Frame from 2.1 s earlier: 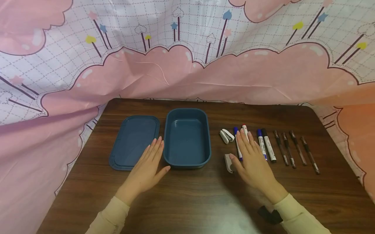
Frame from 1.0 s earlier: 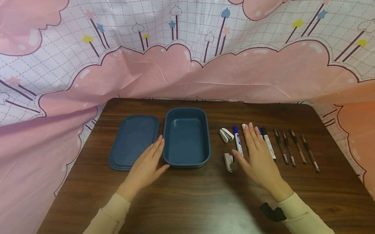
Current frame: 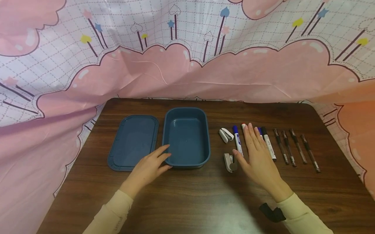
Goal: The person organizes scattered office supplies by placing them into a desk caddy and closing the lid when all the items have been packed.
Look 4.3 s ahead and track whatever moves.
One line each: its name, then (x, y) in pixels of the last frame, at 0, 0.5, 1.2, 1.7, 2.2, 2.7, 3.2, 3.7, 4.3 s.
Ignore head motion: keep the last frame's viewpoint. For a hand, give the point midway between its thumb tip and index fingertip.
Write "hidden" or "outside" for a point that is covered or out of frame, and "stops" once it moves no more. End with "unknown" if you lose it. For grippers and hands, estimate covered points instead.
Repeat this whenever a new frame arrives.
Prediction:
gray and white mini stapler: (229, 162) (229, 162) (229, 162) (229, 162) (229, 162) (229, 162) (230, 160) (226, 144) (202, 124)

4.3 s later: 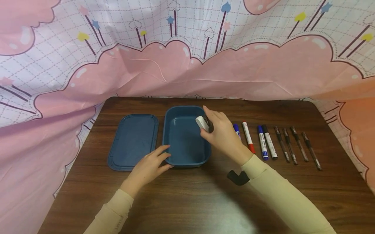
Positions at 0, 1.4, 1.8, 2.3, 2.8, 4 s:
gray and white mini stapler: (203, 124) (176, 133) (176, 134) (176, 134) (180, 135) (180, 135)
right hand: (204, 119) (178, 129) (177, 130) (177, 127) (182, 113) (212, 91)

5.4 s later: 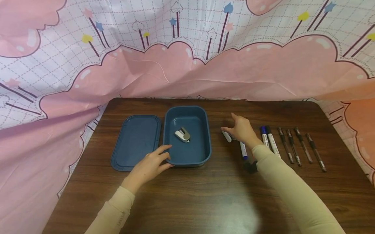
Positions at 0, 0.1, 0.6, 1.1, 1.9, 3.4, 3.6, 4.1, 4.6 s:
white mini stapler: (227, 136) (227, 136) (227, 134) (228, 131) (218, 114) (189, 103) (183, 104) (178, 110) (176, 113)
right hand: (229, 120) (229, 122) (228, 128) (230, 126) (218, 110) (189, 101) (184, 101) (179, 109) (177, 112)

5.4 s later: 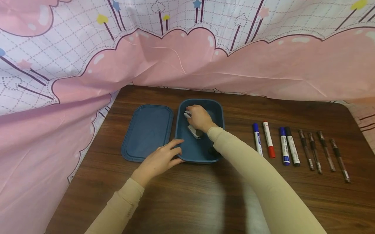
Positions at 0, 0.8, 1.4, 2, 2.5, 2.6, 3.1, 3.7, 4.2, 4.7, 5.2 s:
blue-capped white marker: (258, 140) (258, 140) (258, 140) (258, 140) (258, 140) (258, 140) (258, 140) (258, 140) (258, 140) (276, 151) (275, 150)
right hand: (190, 114) (188, 107) (204, 92) (231, 88) (245, 95) (247, 97) (257, 107) (257, 119) (257, 124) (256, 126) (256, 127)

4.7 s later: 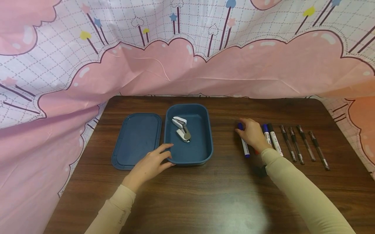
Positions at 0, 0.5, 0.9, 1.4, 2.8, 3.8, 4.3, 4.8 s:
blue-capped white marker: (244, 141) (244, 140) (245, 140) (242, 132) (199, 124) (197, 135) (196, 137) (197, 139)
right hand: (240, 124) (240, 126) (241, 125) (238, 116) (192, 109) (191, 120) (190, 124) (190, 128)

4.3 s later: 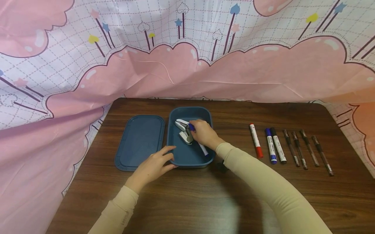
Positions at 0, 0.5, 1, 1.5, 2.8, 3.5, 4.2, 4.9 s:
right hand: (193, 126) (193, 130) (194, 132) (194, 132) (192, 126) (203, 113) (221, 103) (250, 114)

